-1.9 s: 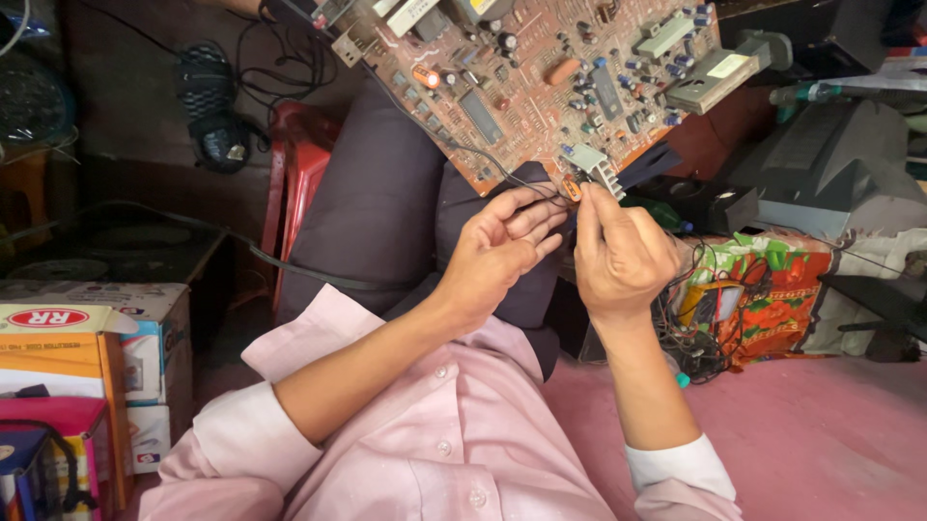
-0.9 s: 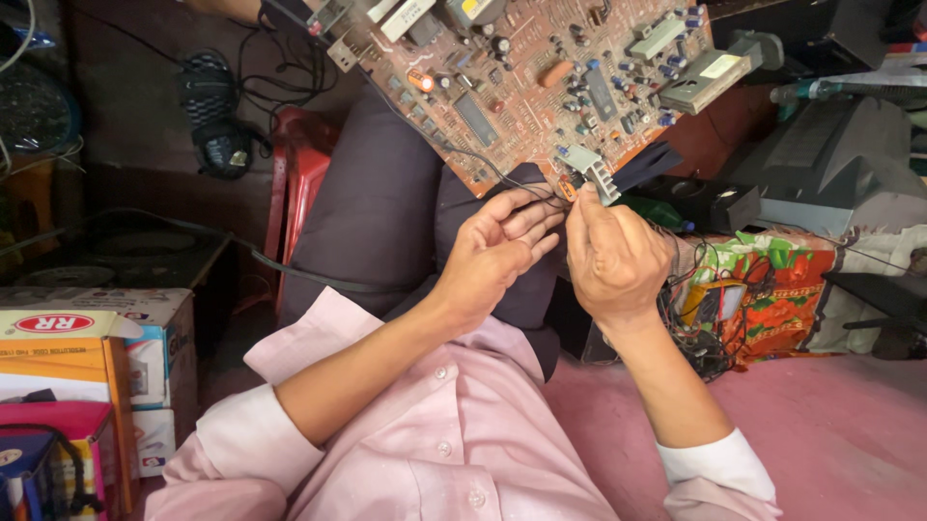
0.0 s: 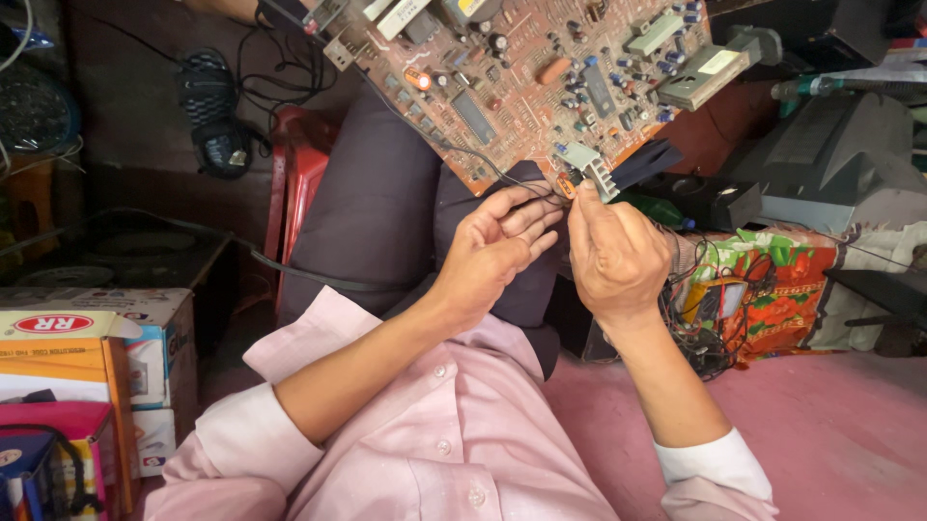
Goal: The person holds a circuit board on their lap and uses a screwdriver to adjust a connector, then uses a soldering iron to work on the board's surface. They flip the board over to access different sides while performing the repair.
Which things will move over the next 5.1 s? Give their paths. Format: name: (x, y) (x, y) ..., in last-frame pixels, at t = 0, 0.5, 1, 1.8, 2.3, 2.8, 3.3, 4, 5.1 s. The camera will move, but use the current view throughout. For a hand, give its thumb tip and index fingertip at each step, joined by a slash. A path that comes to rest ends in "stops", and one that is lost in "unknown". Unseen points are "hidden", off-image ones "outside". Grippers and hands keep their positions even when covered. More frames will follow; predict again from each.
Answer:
large circuit board: (511, 62) (511, 62) (511, 62) (511, 62) (511, 62) (511, 62) (511, 62) outside outside
small black pinned component: (575, 177) (590, 222) (612, 216) (589, 225) (587, 219) (579, 225) (628, 192) (686, 179) hidden
left hand: (532, 246)/(546, 193) (547, 246)/(566, 208) (588, 229)/(607, 216) (574, 237)/(585, 224) (566, 227)/(579, 217) (555, 226)/(568, 222) (541, 217)/(553, 205) (599, 190)/(613, 103) unknown
right hand: (579, 200)/(585, 192) (604, 211)/(616, 213) (627, 216)/(615, 216) (599, 225)/(586, 222) (599, 222)/(593, 217) (590, 230)/(586, 224) (647, 205)/(649, 205) (690, 189)/(698, 194) (727, 26)/(721, 19)

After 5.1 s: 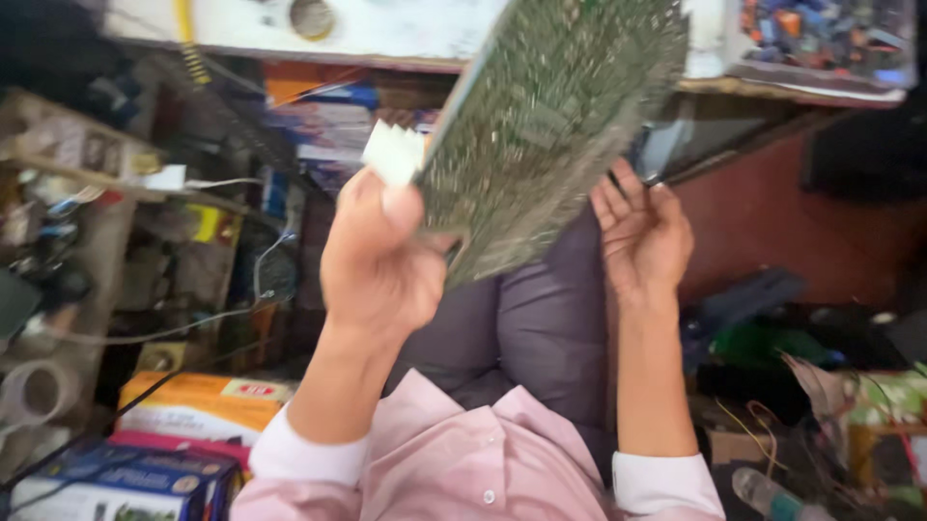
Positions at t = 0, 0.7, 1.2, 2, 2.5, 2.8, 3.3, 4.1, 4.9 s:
large circuit board: (550, 123) (491, 74) (481, 43) (475, 19) (473, 18) (476, 19) (475, 10) (471, 5) (473, 1)
small black pinned component: hidden (673, 141) (408, 130) (338, 119) (332, 125) (344, 119) (377, 117) (346, 120) (338, 120)
left hand: (399, 200)/(441, 140) (275, 114)/(306, 93) (264, 116)/(282, 90) (270, 119)/(323, 91) (275, 117)/(319, 94) (277, 114)/(323, 94) (285, 115)/(336, 98) (288, 113)/(333, 85) (285, 112)/(334, 95)
right hand: (658, 192)/(648, 190) (681, 139)/(682, 140) (421, 134)/(411, 113) (357, 126)/(351, 110) (351, 132)/(342, 117) (365, 128)/(357, 113) (395, 121)/(395, 93) (368, 129)/(358, 115) (360, 125)/(341, 113)

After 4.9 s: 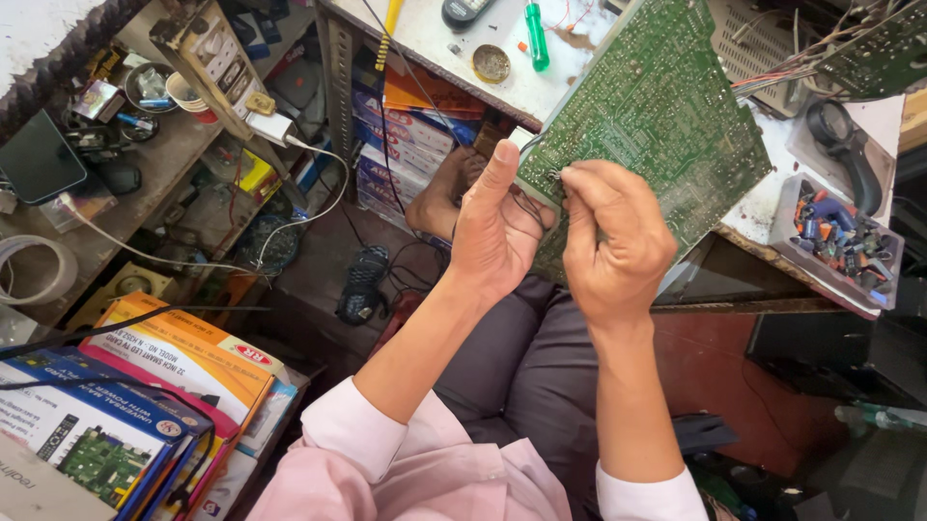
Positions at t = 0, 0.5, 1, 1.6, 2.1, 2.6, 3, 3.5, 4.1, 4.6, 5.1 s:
large circuit board: (649, 127) (648, 129) (636, 140) (669, 199) (731, 261) (618, 228) (603, 242) stops
small black pinned component: (559, 175) (556, 176) (623, 192) hidden hidden (686, 377) (691, 383) (672, 370) (669, 360) (669, 346) (641, 319)
left hand: (500, 147)/(537, 150) (498, 147)/(537, 152) (495, 145)/(531, 151) (637, 300)/(631, 213) (815, 400)/(810, 319) (691, 352)/(703, 299) (651, 364)/(667, 308) (627, 380)/(631, 352) (625, 362)/(636, 339) (616, 352)/(635, 340) (610, 344)/(633, 332)
right hand: (570, 185)/(571, 172) (568, 185)/(567, 174) (636, 204)/(640, 201) (668, 274)/(666, 268) (596, 266)/(590, 259) (698, 383)/(693, 376) (695, 401)/(697, 387) (680, 382)/(685, 370) (675, 369)/(683, 361) (673, 353)/(681, 347) (646, 326)/(652, 322)

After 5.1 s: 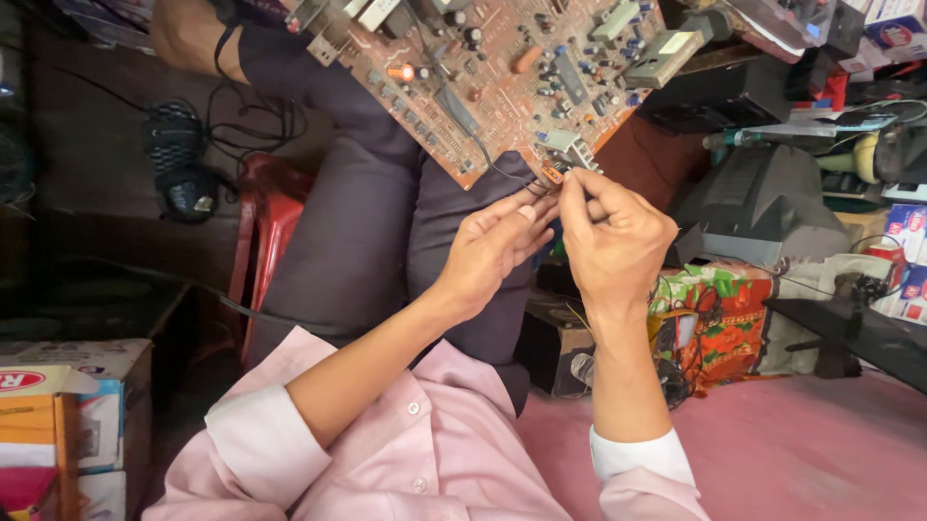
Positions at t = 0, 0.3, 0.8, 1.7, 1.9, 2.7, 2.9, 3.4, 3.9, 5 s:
left hand: (527, 209)/(552, 178) (527, 213)/(550, 175) (523, 225)/(549, 175) (528, 225)/(549, 173) (525, 229)/(550, 171) (527, 224)/(548, 170) (528, 225)/(547, 171) (524, 227)/(546, 171) (529, 229)/(547, 172) (532, 229)/(550, 172)

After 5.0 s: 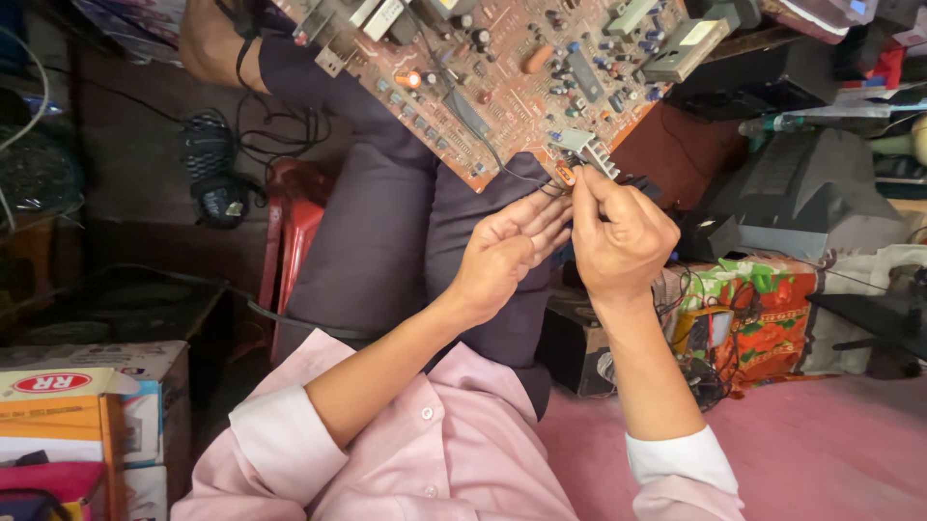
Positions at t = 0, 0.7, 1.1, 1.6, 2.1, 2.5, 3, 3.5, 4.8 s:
green-handled screwdriver: hidden hidden hidden hidden hidden hidden hidden (207, 127) (629, 286)
left hand: (548, 235)/(567, 175) (552, 240)/(568, 181) (552, 240)/(570, 181) (547, 245)/(569, 182) (549, 239)/(577, 178) (555, 226)/(586, 185) (420, 228)/(445, 218) (30, 77)/(108, 31) (463, 280)/(557, 241)
right hand: (584, 173)/(591, 170) (589, 178)/(594, 168) (588, 183)/(591, 167) (612, 184)/(625, 179) (690, 163)/(686, 155) outside outside (302, 204)/(301, 141) (582, 291)/(608, 264)

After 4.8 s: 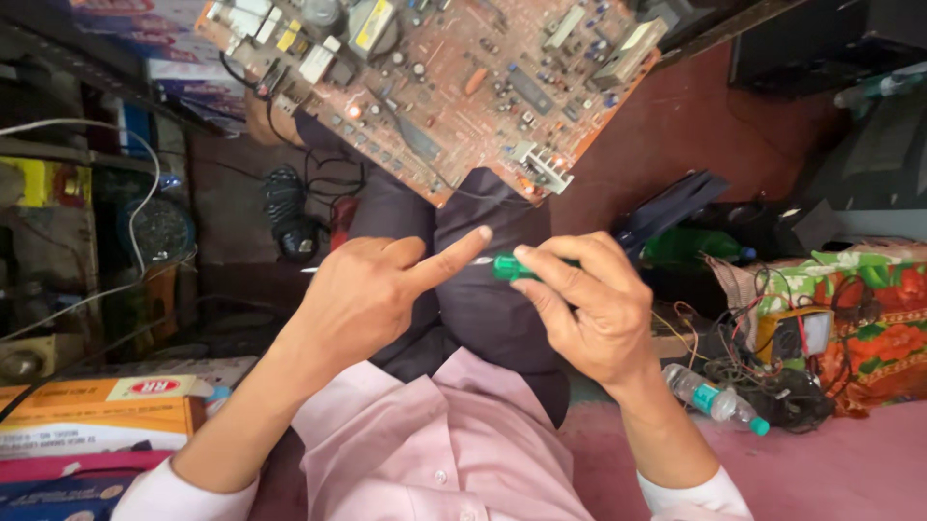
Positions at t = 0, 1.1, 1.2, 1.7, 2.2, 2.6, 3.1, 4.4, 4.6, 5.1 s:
green-handled screwdriver: (492, 263) (461, 327) (471, 315) (479, 330) (481, 333) (543, 322) (668, 269) (553, 235) (549, 237) (593, 235)
left hand: (410, 279)/(483, 234) (452, 340)/(456, 295) (422, 328)/(431, 303) (411, 338)/(432, 326) (445, 340)/(456, 336) (504, 329)/(493, 306) (523, 270)/(525, 226) (513, 215)/(532, 203) stops
right hand: (516, 280)/(523, 250) (481, 348)/(481, 314) (486, 336)/(488, 301) (486, 338)/(486, 324) (489, 356)/(494, 317) (535, 341)/(541, 295) (608, 237)/(652, 237) (544, 218)/(549, 210) (543, 220)/(546, 210) (567, 210)/(581, 212)

